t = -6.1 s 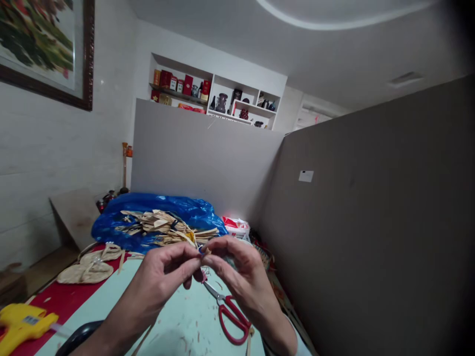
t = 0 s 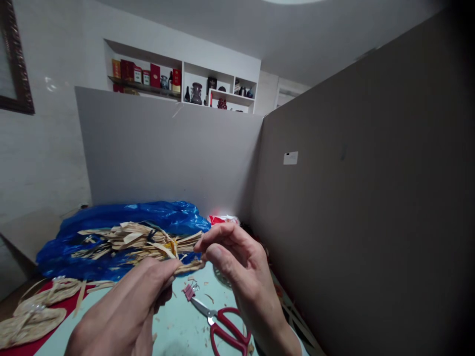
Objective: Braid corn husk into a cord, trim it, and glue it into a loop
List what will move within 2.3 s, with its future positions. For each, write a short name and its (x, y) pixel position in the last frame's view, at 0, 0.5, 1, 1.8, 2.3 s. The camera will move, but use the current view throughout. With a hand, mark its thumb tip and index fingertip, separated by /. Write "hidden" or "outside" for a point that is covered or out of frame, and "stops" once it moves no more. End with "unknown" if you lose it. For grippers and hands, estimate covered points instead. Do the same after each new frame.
braided corn husk cord: (190, 266) (183, 273) (174, 268) (148, 289) (147, 291)
left hand: (151, 288)/(175, 265) (144, 294)/(180, 264) (153, 277)/(175, 256) (162, 251)/(153, 239) (161, 252)/(150, 222)
right hand: (202, 247)/(203, 248) (184, 277)/(182, 282) (183, 278)/(177, 281) (155, 301)/(155, 310) (176, 283)/(176, 272)

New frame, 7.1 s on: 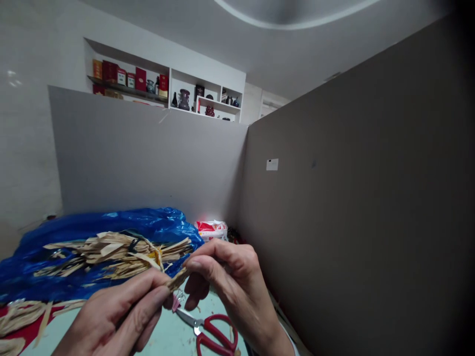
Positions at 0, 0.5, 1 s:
braided corn husk cord: (177, 280) (180, 272) (183, 288)
right hand: (184, 259)/(188, 279) (207, 244)/(197, 248) (184, 278)/(179, 283)

